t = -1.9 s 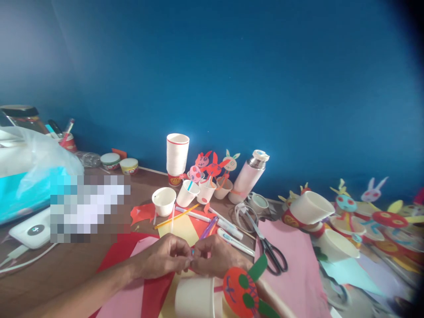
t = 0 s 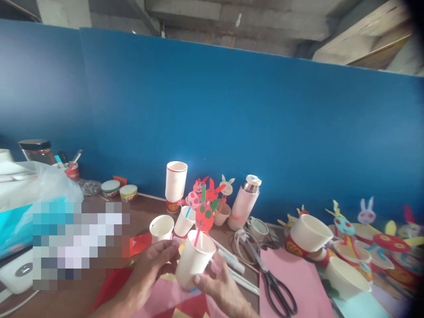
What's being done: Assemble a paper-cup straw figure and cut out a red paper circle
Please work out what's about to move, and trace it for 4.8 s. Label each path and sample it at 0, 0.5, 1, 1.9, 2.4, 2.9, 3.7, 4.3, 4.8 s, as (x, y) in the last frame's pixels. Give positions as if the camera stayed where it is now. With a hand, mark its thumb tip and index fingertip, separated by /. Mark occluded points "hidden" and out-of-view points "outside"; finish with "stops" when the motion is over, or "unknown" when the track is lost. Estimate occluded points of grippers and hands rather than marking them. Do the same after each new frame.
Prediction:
paper-cup straw figure with red face and green ears: (195, 259) (198, 257) (199, 258) (188, 268) (184, 266) (181, 265) (182, 268) (181, 267) (190, 258)
left hand: (179, 244)/(184, 249) (180, 248)/(182, 251) (178, 249)/(181, 245) (189, 281)/(180, 238) unknown
right hand: (198, 279)/(195, 238) (200, 275)/(198, 240) (198, 280)/(197, 240) (192, 300)/(189, 254) (199, 267)/(197, 260) (207, 263)/(209, 270) (209, 252)/(203, 252) (199, 260)/(200, 262) (208, 252)/(209, 259)

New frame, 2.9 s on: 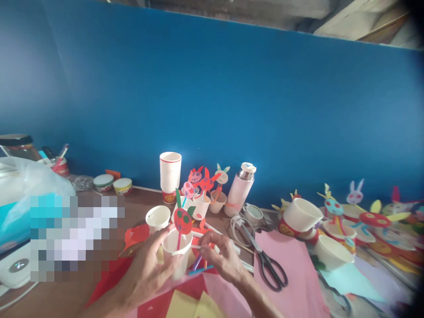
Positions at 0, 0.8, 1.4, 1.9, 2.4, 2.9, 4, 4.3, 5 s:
paper-cup straw figure with red face and green ears: (178, 252) (178, 255) (177, 253) (185, 245) (187, 246) (193, 245) (189, 258) (191, 257) (193, 259)
left hand: (181, 250)/(176, 226) (184, 256)/(178, 231) (183, 251)/(176, 229) (172, 234)/(173, 220) (176, 237)/(174, 244) (173, 238)/(167, 248) (176, 245)/(176, 245) (176, 248)/(179, 244) (175, 238)/(182, 241)
right hand: (202, 248)/(205, 255) (204, 238)/(199, 239) (195, 246)/(196, 248) (203, 238)/(205, 244) (204, 236)/(206, 244) (208, 233)/(210, 239) (206, 242)/(210, 246) (207, 240)/(211, 245) (207, 238)/(209, 244)

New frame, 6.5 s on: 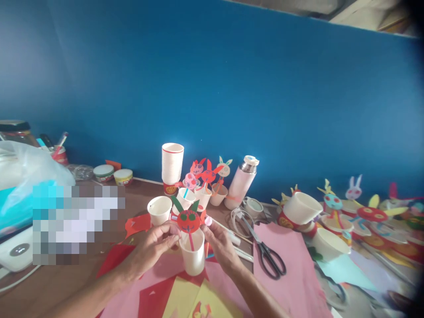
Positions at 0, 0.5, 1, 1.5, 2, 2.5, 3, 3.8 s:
paper-cup straw figure with red face and green ears: (193, 250) (188, 255) (186, 255) (186, 255) (184, 253) (184, 247) (189, 242) (188, 241)
left hand: (181, 233)/(181, 240) (180, 232)/(182, 236) (180, 235)/(179, 240) (178, 232)/(180, 237) (175, 230)/(176, 231) (172, 228)/(175, 228) (172, 229)/(177, 223) (189, 254)/(194, 235)
right hand: (205, 226)/(194, 222) (201, 229)/(192, 224) (198, 233)/(191, 227) (199, 233)/(191, 228) (203, 234)/(193, 233) (184, 258)/(192, 230) (189, 249)/(194, 226) (192, 247)/(194, 229)

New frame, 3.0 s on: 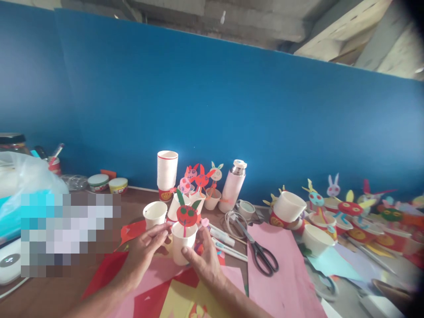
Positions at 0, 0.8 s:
left hand: (168, 229)/(172, 225) (183, 252)/(189, 235)

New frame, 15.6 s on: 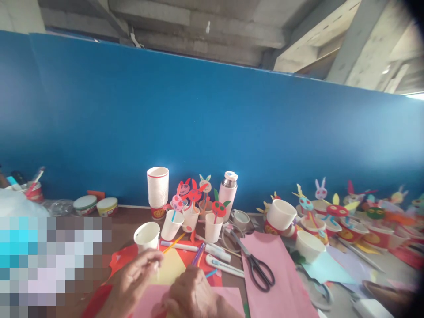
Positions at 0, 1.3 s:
empty white paper cup with punched holes: (147, 237) (168, 286)
left hand: (158, 261)/(162, 258) (164, 293)/(164, 258)
right hand: (165, 297)/(175, 302) (204, 279)/(203, 287)

